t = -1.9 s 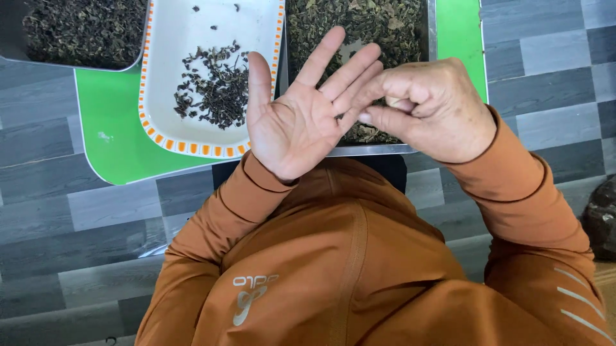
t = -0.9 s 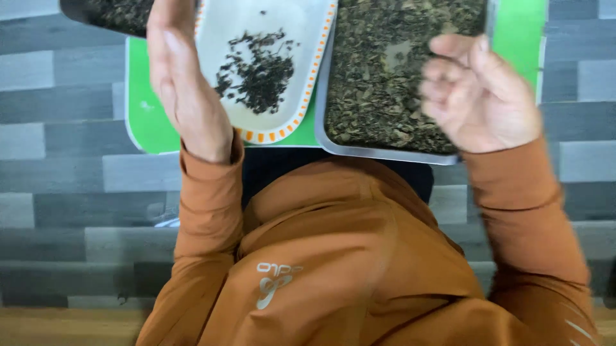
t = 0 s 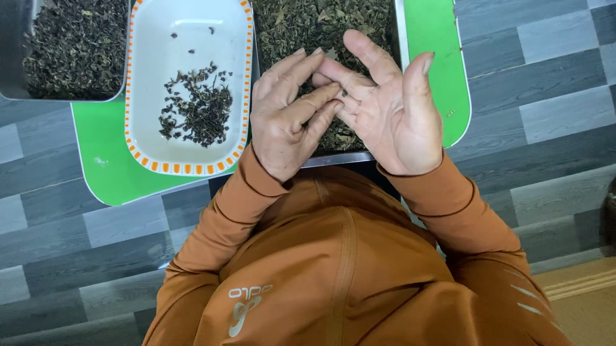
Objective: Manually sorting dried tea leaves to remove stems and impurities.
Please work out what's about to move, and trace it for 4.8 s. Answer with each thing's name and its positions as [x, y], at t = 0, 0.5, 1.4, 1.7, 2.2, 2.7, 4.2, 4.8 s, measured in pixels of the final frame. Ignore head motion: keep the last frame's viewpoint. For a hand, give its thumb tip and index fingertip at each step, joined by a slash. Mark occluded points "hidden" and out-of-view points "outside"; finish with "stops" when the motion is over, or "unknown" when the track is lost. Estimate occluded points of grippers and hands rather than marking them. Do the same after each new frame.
loose dried green tea leaves: [325, 38] [325, 38] [325, 38] [325, 38] [304, 86] [307, 85] [319, 72] [308, 86]
left hand: [337, 106]/[339, 90] [338, 107]/[338, 96] [174, 87]/[168, 109] [179, 118]/[186, 111] [296, 181]/[301, 171] [297, 178]/[303, 171] [304, 178]/[304, 173] [304, 177]/[304, 173]
right hand: [429, 58]/[350, 37] [417, 91]/[351, 34] [457, 38]/[378, 33] [344, 52]/[332, 45] [315, 37]/[295, 30] [290, 63]/[288, 68] [338, 43]/[332, 53] [333, 50]/[328, 44]

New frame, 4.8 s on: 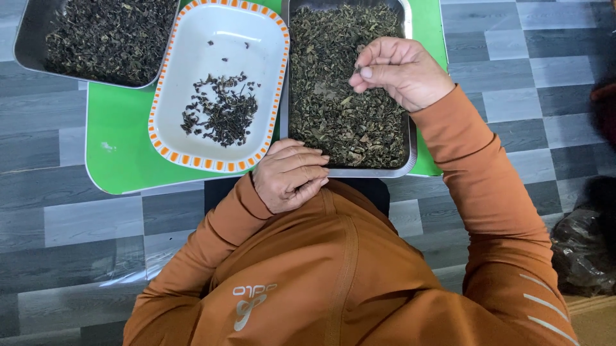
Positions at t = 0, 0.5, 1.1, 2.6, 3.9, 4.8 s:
right hand: [364, 71]/[362, 66] [362, 69]/[358, 61] [354, 74]/[348, 63] [310, 61]/[308, 61] [346, 81]/[341, 83] [338, 81]/[338, 80]

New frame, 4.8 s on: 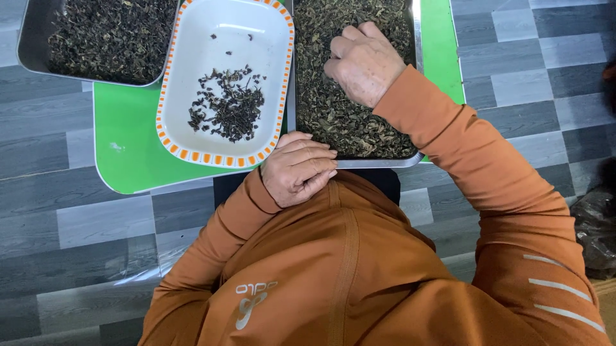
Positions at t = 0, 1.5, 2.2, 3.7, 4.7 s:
right hand: [338, 72]/[338, 72] [359, 71]/[353, 71] [349, 71]/[341, 68] [326, 73]/[326, 74] [353, 64]/[344, 62]

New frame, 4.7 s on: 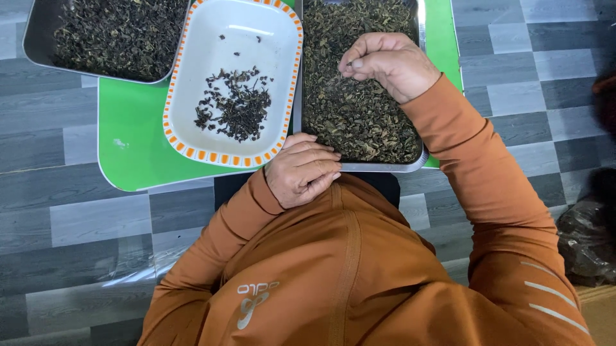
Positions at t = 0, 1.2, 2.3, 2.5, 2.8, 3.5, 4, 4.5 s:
right hand: [360, 66]/[351, 64] [367, 93]/[358, 93] [394, 78]/[370, 82] [371, 64]/[360, 68] [370, 57]/[363, 57] [376, 49]/[368, 51] [381, 48]/[366, 55] [351, 67]/[349, 63]

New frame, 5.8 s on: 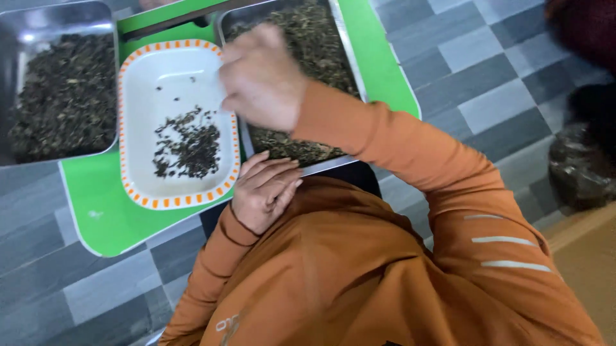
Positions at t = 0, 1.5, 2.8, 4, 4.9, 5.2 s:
loose dried green tea leaves: [303, 77] [302, 93] stops
left hand: [298, 181]/[300, 173] [266, 85]/[272, 70] [277, 75]/[291, 64] [294, 75]/[296, 70] [263, 93]/[264, 91] [263, 96]/[265, 92]
right hand: [230, 106]/[235, 95] [317, 80]/[307, 68] [350, 83]/[350, 76] [354, 80]/[355, 72] [321, 64]/[310, 65] [314, 70]/[302, 66]

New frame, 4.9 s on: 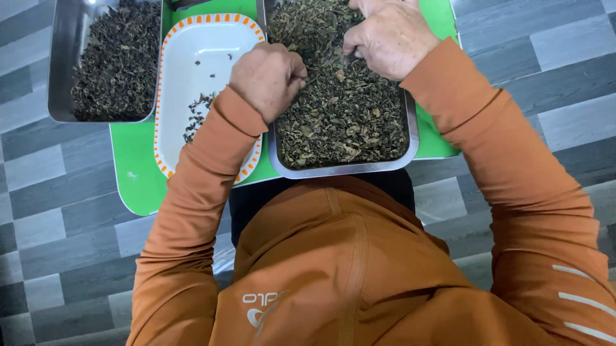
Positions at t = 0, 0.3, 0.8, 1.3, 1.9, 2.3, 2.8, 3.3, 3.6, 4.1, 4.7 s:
loose dried green tea leaves: [335, 85] [334, 84] [332, 84] [335, 82] [334, 86] [333, 87] [337, 83] [335, 82] [337, 80] [325, 86] [341, 58]
left hand: [294, 80]/[295, 79] [294, 83]/[296, 79] [280, 71]/[283, 64] [269, 95]/[288, 88] [285, 98]/[296, 88] [291, 114]/[304, 115] [289, 121]/[303, 107] [313, 137]/[321, 109] [313, 137]/[320, 111] [308, 145]/[318, 116] [336, 144]/[341, 115]
right hand: [361, 52]/[348, 52] [352, 58]/[339, 53] [350, 48]/[349, 53] [359, 78]/[338, 90] [339, 67]/[334, 68] [349, 64]/[338, 60] [330, 67]/[316, 53] [339, 50]/[327, 28] [349, 58]/[341, 53] [349, 48]/[339, 39] [336, 73]/[329, 58]

